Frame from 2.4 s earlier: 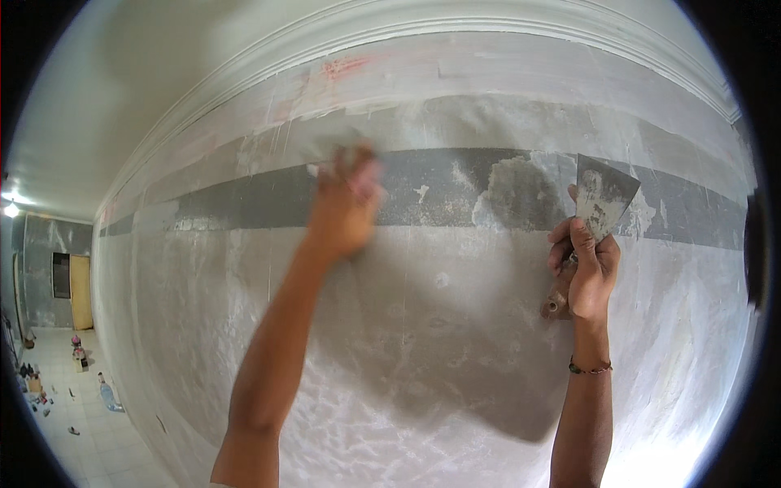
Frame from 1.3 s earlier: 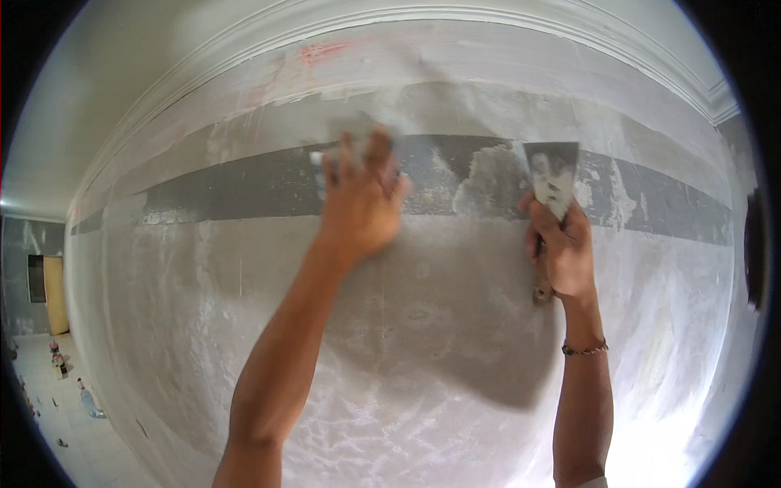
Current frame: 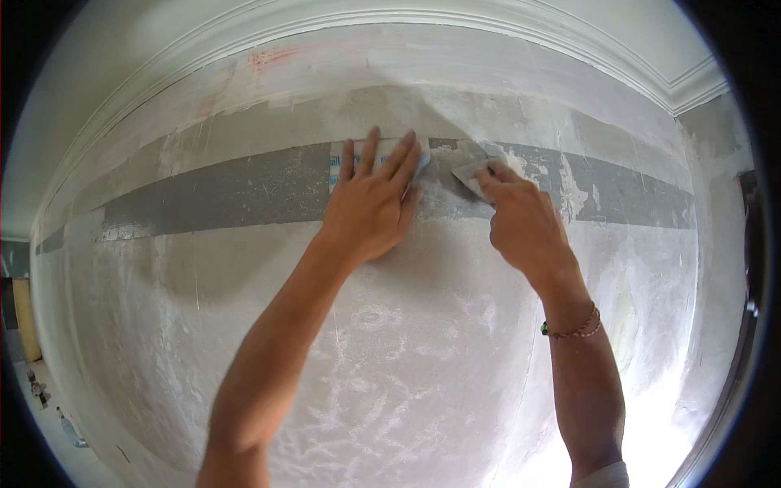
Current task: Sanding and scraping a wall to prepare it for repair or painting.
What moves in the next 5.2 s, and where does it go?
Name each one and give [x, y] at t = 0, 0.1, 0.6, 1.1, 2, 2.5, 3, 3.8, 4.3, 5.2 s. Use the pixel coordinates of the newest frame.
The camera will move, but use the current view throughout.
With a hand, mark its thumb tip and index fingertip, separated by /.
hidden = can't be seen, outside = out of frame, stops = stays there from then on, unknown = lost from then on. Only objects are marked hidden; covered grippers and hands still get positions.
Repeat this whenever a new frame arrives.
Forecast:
sandpaper sheet with blue print: [378, 165] [362, 151] [361, 138] [363, 139] hidden hidden hidden [369, 144] stops
metal putty knife with wooden handle: [481, 181] [472, 181] [479, 149] [481, 144] [483, 155] [482, 148] [483, 143] [485, 142] [489, 150] [496, 144]
left hand: [409, 178]/[405, 137] [404, 172]/[401, 134] [398, 143]/[393, 110] [401, 143]/[394, 112] unknown
right hand: [496, 202]/[480, 174] [495, 201]/[481, 175] [488, 175]/[488, 167] [494, 175]/[492, 168] [493, 170]/[494, 170] [493, 173]/[493, 174] [494, 162]/[496, 166] [498, 167]/[499, 170] [497, 168]/[498, 172] [507, 168]/[508, 171]

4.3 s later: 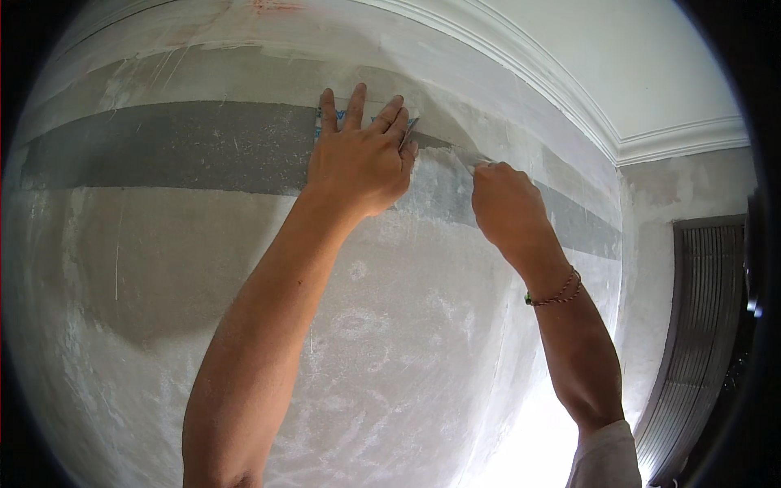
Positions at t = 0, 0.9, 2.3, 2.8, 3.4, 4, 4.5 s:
sandpaper sheet with blue print: [365, 129] [366, 129] [363, 129] [367, 133] [448, 167] [379, 107] [374, 113]
metal putty knife with wooden handle: [481, 165] [486, 161] [491, 175] [509, 193] [565, 250] [511, 206] [471, 174]
right hand: [487, 183]/[483, 187] [492, 185]/[490, 188] [496, 194]/[491, 194] [527, 219]/[515, 199] [567, 270]/[564, 233] [512, 235]/[504, 200] [477, 185]/[474, 170]

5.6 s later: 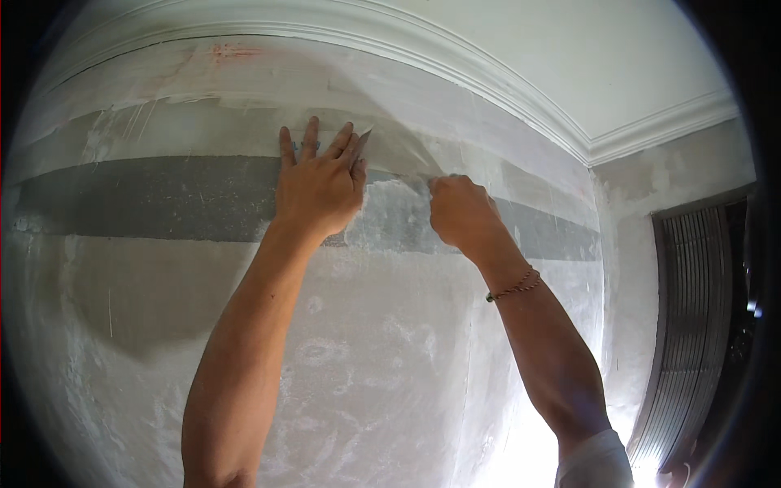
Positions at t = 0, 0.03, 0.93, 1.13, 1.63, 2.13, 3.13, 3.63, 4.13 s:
sandpaper sheet with blue print: [327, 150] [329, 151] [331, 150] [330, 151] [332, 149] [422, 200] [371, 183] [387, 195] [390, 191]
metal putty knife with wooden handle: [433, 183] [434, 185] [435, 192] [439, 196] [434, 178] [535, 253] [479, 270] [486, 280] [476, 265]
left hand: [357, 161]/[355, 133] [357, 160]/[355, 132] [358, 159]/[354, 131] [357, 160]/[354, 131] [358, 165]/[358, 133] [433, 214]/[427, 176] [392, 198]/[391, 164] [413, 215]/[415, 184] [414, 210]/[414, 181]
right hand: [440, 212]/[442, 208] [440, 212]/[441, 209] [443, 213]/[441, 211] [442, 211]/[439, 206] [438, 202]/[440, 201] [521, 242]/[521, 224] [484, 293]/[473, 253] [481, 298]/[479, 270] [477, 283]/[470, 259]

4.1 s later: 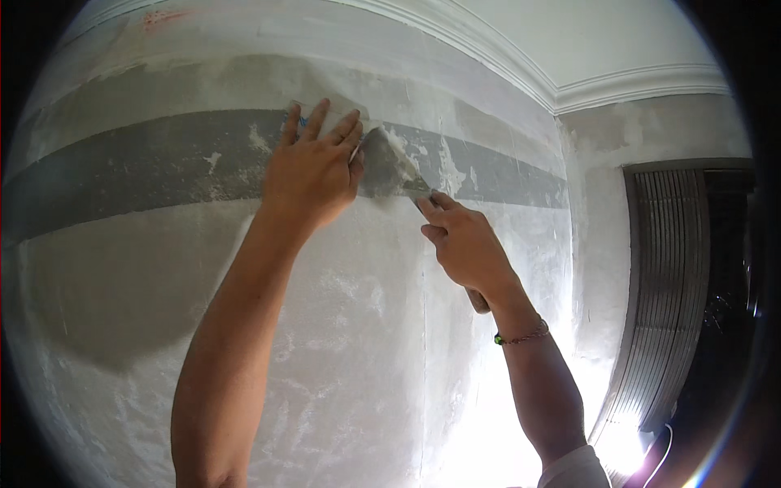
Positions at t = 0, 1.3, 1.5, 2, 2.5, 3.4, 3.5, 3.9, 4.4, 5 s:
sandpaper sheet with blue print: [327, 135] hidden hidden [333, 133] [326, 132] [327, 132] [322, 129] [330, 131] [350, 162] [301, 124]
metal putty knife with wooden handle: [428, 210] [426, 215] [448, 238] [527, 421] [513, 446] [489, 482] [488, 476] [495, 430] [498, 327] [435, 215]
right hand: [430, 230]/[421, 204] [431, 234]/[424, 209] [442, 244]/[439, 210] [522, 421]/[521, 422] outside outside outside outside/[465, 473] [498, 353]/[501, 321] [441, 235]/[442, 215]

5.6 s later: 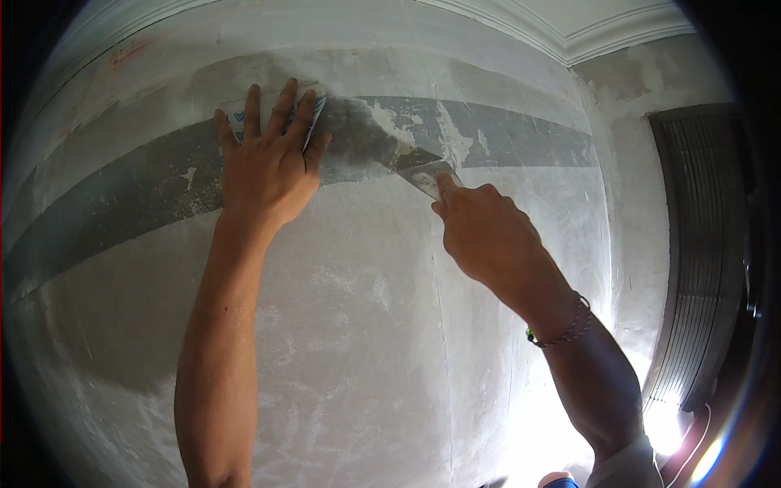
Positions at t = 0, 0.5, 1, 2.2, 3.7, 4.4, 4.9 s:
sandpaper sheet with blue print: [276, 122] [273, 120] [273, 121] [274, 122] [275, 125] [309, 145] [330, 150]
left hand: [317, 133]/[305, 92] [318, 132]/[304, 94] [316, 131]/[304, 94] [321, 131]/[306, 93] [322, 138]/[310, 101] [361, 160]/[346, 118] [379, 167]/[365, 127]
right hand: [445, 210]/[454, 201] [443, 204]/[452, 184] [445, 210]/[457, 195] [449, 214]/[460, 202] [441, 205]/[452, 189] [455, 203]/[465, 191] [449, 208]/[461, 197]

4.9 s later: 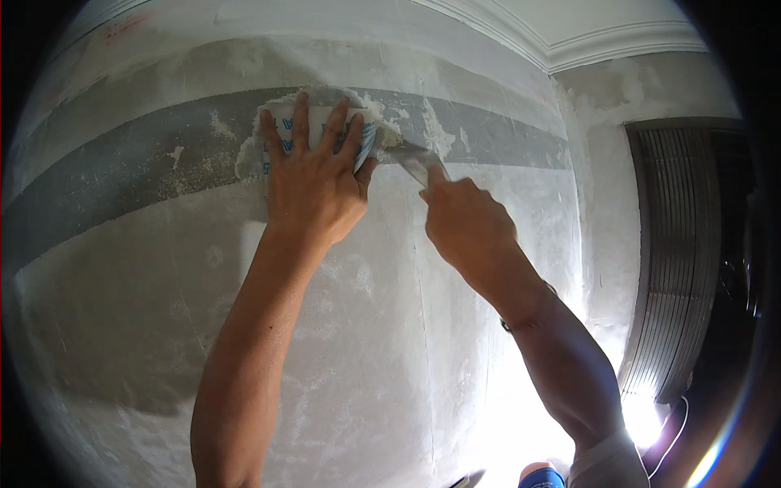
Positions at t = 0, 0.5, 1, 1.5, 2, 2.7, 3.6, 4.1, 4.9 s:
sandpaper sheet with blue print: [317, 137] [312, 128] [313, 136] [311, 137] [311, 136] [298, 130] [341, 119] [359, 141] [362, 170]
metal putty knife with wooden handle: [425, 170] [422, 168] [421, 177] [416, 165] [413, 175] [515, 212] [487, 202] [484, 207] [490, 211]
left hand: [365, 155]/[353, 116] [364, 149]/[352, 111] [362, 155]/[349, 115] [358, 155]/[350, 118] [355, 156]/[350, 118] [363, 152]/[356, 109] [378, 145]/[378, 110] [391, 172]/[398, 138] [384, 192]/[390, 151]
right hand: [431, 199]/[442, 189] [433, 202]/[442, 189] [429, 202]/[440, 194] [420, 199]/[434, 193] [420, 197]/[431, 178] [518, 228]/[518, 206] [483, 227]/[489, 193] [486, 233]/[491, 198] [488, 241]/[494, 201]

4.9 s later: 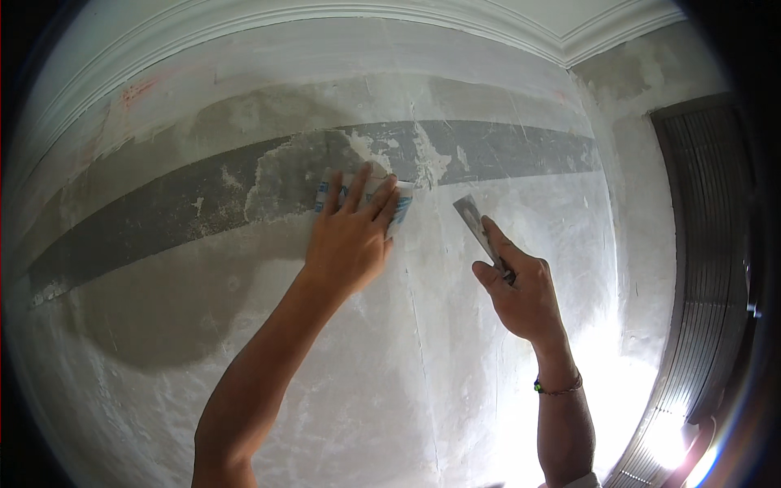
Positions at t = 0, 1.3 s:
sandpaper sheet with blue print: [362, 201] [298, 149]
metal putty knife with wooden handle: [482, 234] [444, 250]
left hand: [385, 220]/[388, 181] [327, 163]/[328, 130]
right hand: [478, 265]/[488, 223] [443, 275]/[451, 226]

